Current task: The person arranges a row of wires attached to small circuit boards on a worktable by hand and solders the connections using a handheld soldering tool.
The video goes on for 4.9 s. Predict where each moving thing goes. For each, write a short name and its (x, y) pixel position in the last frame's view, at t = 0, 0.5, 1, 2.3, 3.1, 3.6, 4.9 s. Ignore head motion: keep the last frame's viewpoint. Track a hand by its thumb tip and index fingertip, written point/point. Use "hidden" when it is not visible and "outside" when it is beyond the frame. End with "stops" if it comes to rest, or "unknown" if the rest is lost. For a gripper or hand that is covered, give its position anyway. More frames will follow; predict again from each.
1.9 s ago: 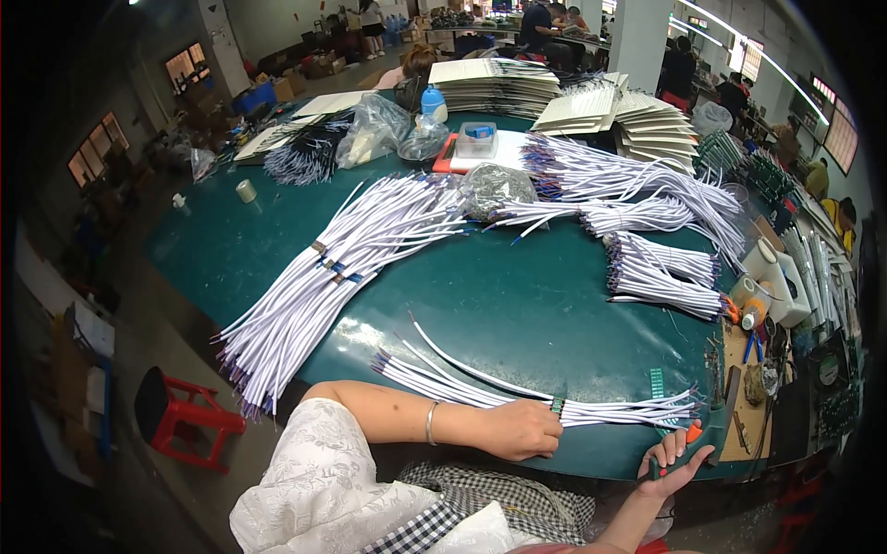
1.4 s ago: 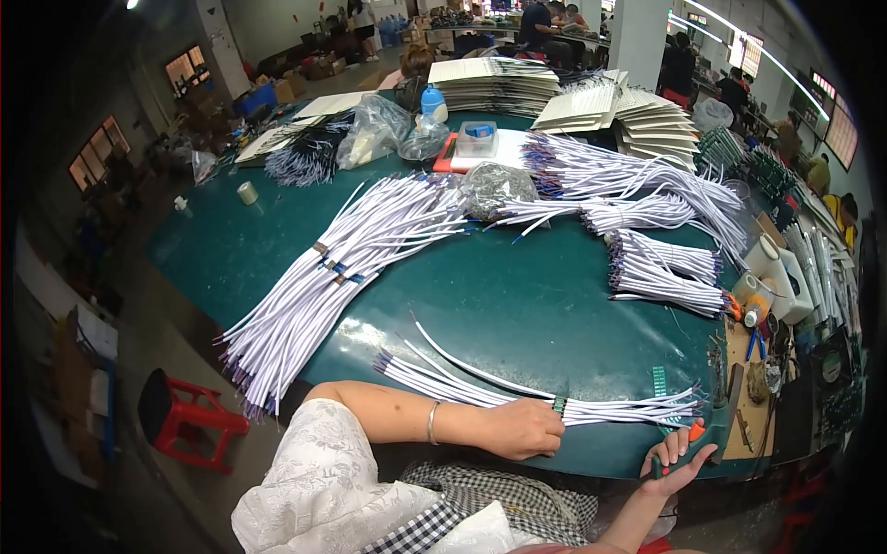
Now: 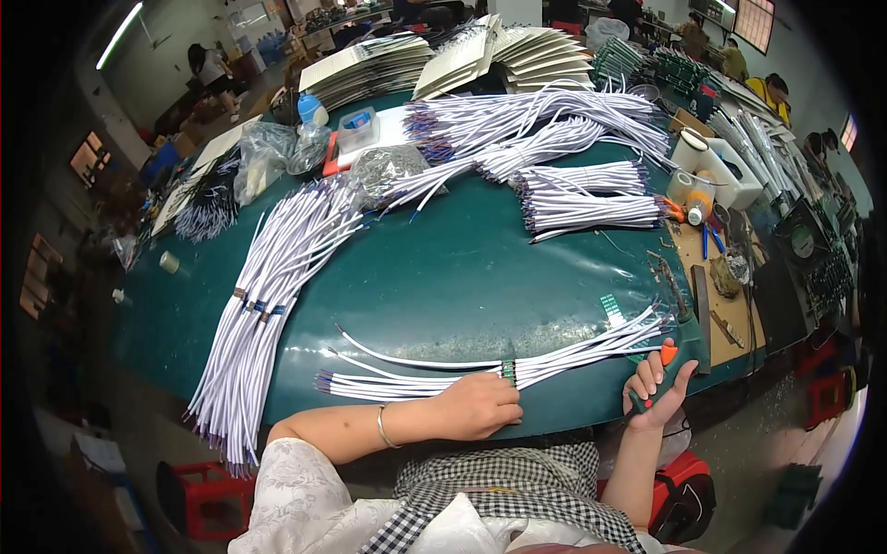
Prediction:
left hand: (516, 422)/(516, 413) (516, 422)/(515, 413) (517, 422)/(516, 414) (518, 420)/(517, 412) (518, 422)/(519, 413) (511, 407)/(515, 399) (509, 392)/(510, 386)

